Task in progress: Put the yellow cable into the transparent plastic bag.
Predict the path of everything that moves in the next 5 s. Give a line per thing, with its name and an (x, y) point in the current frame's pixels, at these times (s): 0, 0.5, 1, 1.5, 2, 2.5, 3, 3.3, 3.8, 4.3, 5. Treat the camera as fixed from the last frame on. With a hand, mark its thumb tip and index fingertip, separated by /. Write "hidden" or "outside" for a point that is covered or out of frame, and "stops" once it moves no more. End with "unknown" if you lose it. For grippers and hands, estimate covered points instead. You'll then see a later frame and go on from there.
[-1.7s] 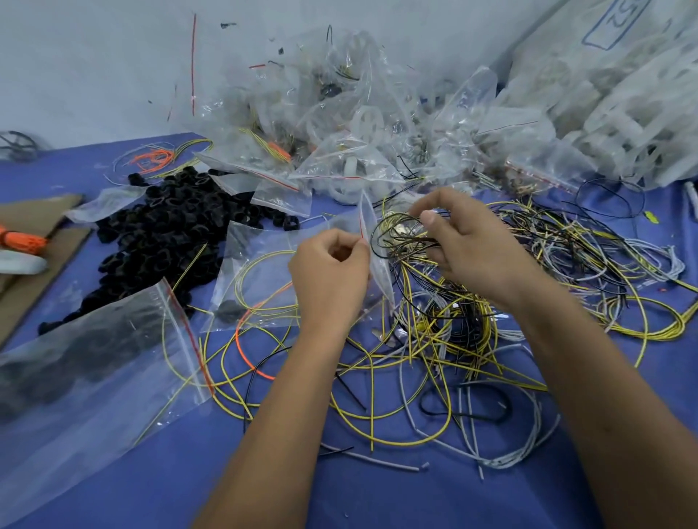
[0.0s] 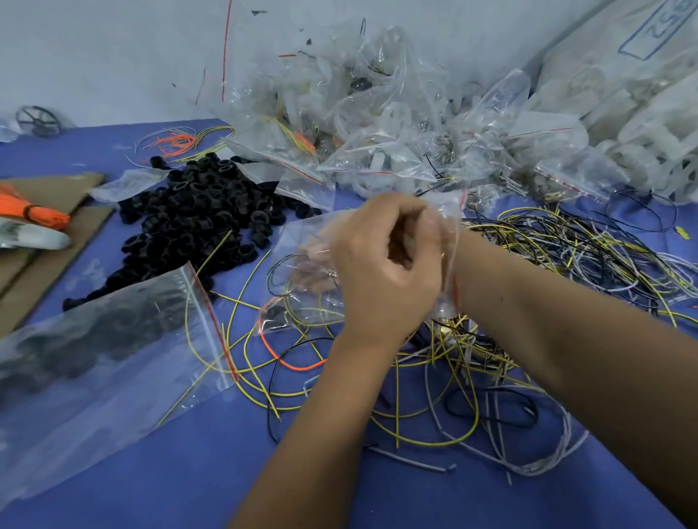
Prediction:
transparent zip bag with red seal: (354, 267) (382, 268) (389, 276) (380, 272) (376, 270) (363, 269) (345, 274) (364, 269) (413, 269) (398, 268) (389, 268)
coiled white cable: hidden hidden hidden hidden hidden hidden hidden hidden hidden (549, 352) (552, 239)
left hand: (418, 210)/(420, 223) (343, 230)/(335, 235) (394, 255)/(359, 233) (389, 258)/(336, 233) (371, 241)/(339, 232) (417, 248)/(420, 252) (385, 239)/(389, 240) (428, 234)/(430, 240) (483, 247)/(484, 254) (450, 242)/(447, 251) (442, 253)/(445, 256)

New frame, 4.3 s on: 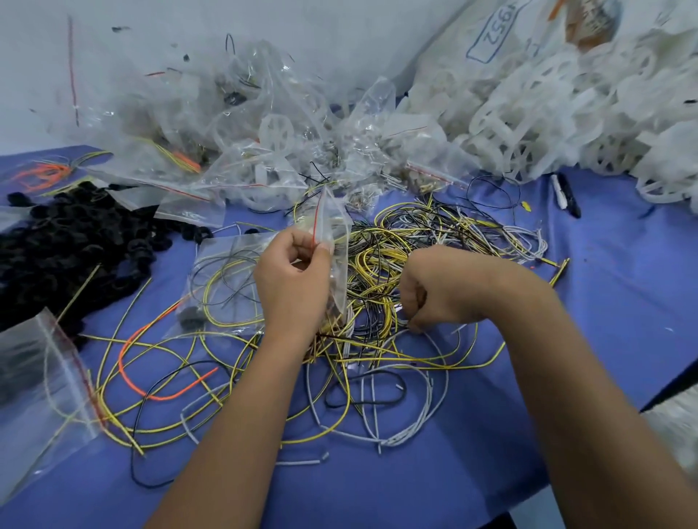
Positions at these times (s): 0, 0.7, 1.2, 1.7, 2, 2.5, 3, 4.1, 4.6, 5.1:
transparent zip bag with red seal: (267, 278) (262, 279) (250, 283) (236, 278) (239, 277) (256, 272) (267, 257) (275, 275) (265, 283) (247, 278)
coiled white cable: (420, 330) (388, 232) (315, 228) (320, 254) (320, 242) hidden hidden hidden (195, 291) (174, 290)
left hand: (322, 245)/(320, 254) (319, 256)/(321, 259) (300, 235)/(301, 245) (265, 225)/(265, 236) (295, 229)/(290, 238) (331, 239)/(322, 246) (336, 238)/(326, 246) (318, 222)/(325, 239) (277, 221)/(279, 235) (277, 216)/(274, 220)
right hand: (406, 330)/(411, 324) (393, 217)/(405, 225) (324, 204)/(318, 221) (326, 242)/(324, 256) (326, 244)/(329, 253) (334, 262)/(325, 271) (326, 238)/(312, 223) unknown

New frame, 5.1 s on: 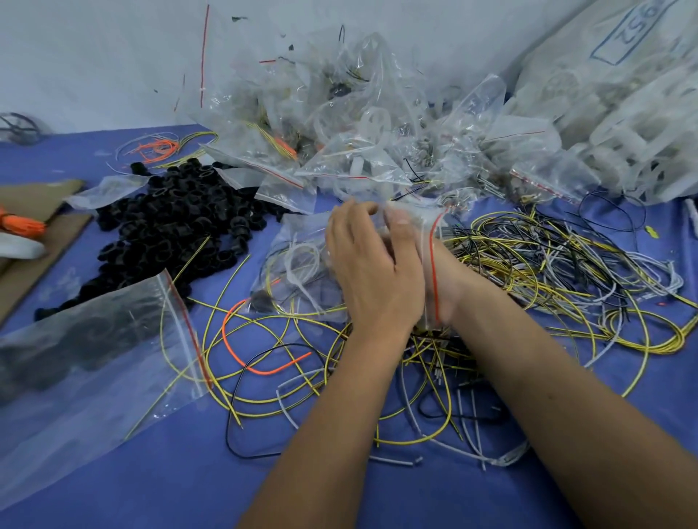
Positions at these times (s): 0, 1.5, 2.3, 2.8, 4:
transparent zip bag with red seal: (349, 267) (341, 275) (336, 275) (330, 277) (332, 269)
small clear packet of parts: hidden (466, 176) (454, 207) (409, 199) (352, 239)
left hand: (394, 210)/(380, 213) (415, 252)/(384, 236) (418, 251)/(405, 253) (381, 223)/(386, 235) (412, 213)/(409, 228)
right hand: (372, 217)/(351, 235) (490, 182)/(486, 168) (459, 195)/(439, 199) (407, 224)/(398, 238) (413, 223)/(386, 222)

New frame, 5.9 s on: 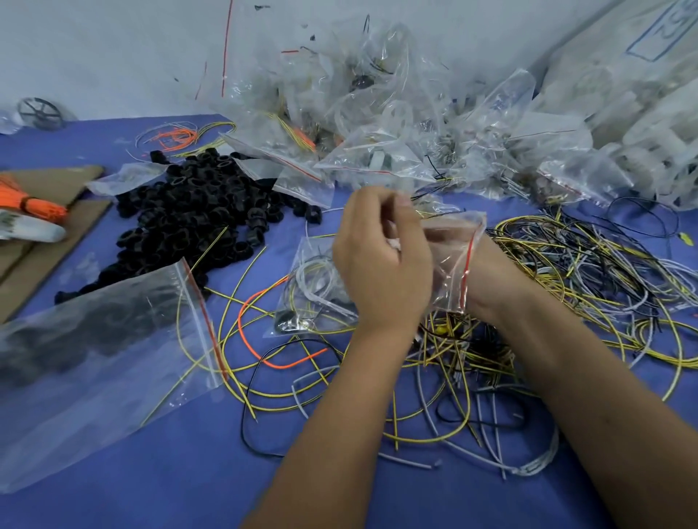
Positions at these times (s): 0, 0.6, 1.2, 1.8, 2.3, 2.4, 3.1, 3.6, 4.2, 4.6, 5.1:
transparent zip bag with red seal: (376, 270) (385, 281) (377, 282) (356, 281) (345, 282) (345, 282) (345, 282) (345, 282) (348, 283) (347, 281) (359, 270)
small clear packet of parts: hidden hidden (333, 279) (310, 287) stops
white plastic spoked wheel: hidden hidden hidden hidden hidden hidden (661, 166) (596, 145) (453, 210) (428, 245) (390, 253)
left hand: (391, 196)/(398, 215) (442, 203)/(440, 208) (414, 202)/(419, 210) (399, 228)/(364, 229) (464, 203)/(440, 205) (521, 191)/(499, 198) (666, 216)/(638, 222) (514, 213)/(522, 194) (411, 240)/(411, 250) (409, 211)/(403, 234) (455, 219)/(447, 234)

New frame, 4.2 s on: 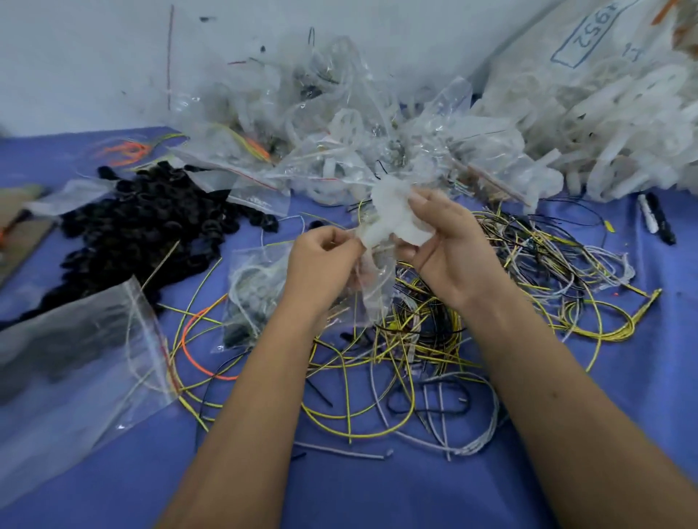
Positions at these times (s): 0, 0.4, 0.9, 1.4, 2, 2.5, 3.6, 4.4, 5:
white plastic spoked wheel: (396, 213) (379, 247) (342, 257) (298, 269) (297, 274) (280, 290) stops
left hand: (360, 244)/(360, 253) (352, 216)/(348, 239) (392, 222)/(386, 237) (386, 218)/(382, 228) (394, 224)/(392, 228) (393, 217)/(391, 227) (340, 224)/(351, 247) (502, 209)/(508, 219) (509, 206)/(507, 214)
right hand: (408, 203)/(397, 199) (384, 231)/(392, 229) (370, 243)/(368, 234) (364, 269)/(339, 274) (356, 251)/(356, 249) (363, 286)/(342, 283) (374, 243)/(378, 230) (521, 221)/(522, 203) (561, 188)/(566, 182)

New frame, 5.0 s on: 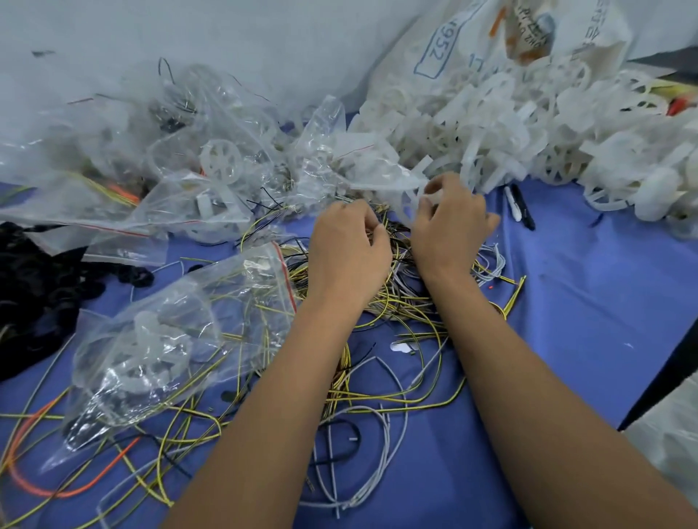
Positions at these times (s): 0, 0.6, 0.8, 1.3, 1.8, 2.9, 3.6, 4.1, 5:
transparent zip bag with red seal: (180, 344) (171, 350) (163, 355) (143, 359) (144, 360) (198, 329) (199, 323) (195, 317) (228, 351)
white plastic spoked wheel: (420, 199) (337, 177) (244, 231) (253, 282) hidden (202, 328) stops
left hand: (376, 223)/(376, 231) (220, 286)/(218, 278) (207, 275)/(203, 275) (220, 259)/(213, 268) (262, 264)/(253, 267) (131, 237)/(160, 244) (253, 267)/(249, 273) (228, 254)/(218, 262) (112, 270)/(169, 271)
right hand: (426, 195)/(429, 190) (346, 171)/(348, 179) (264, 224)/(260, 235) (233, 296)/(231, 291) (238, 282)/(206, 302) (253, 264)/(244, 269) (248, 280)/(241, 275) (249, 239)/(237, 252) (224, 265)/(240, 275)

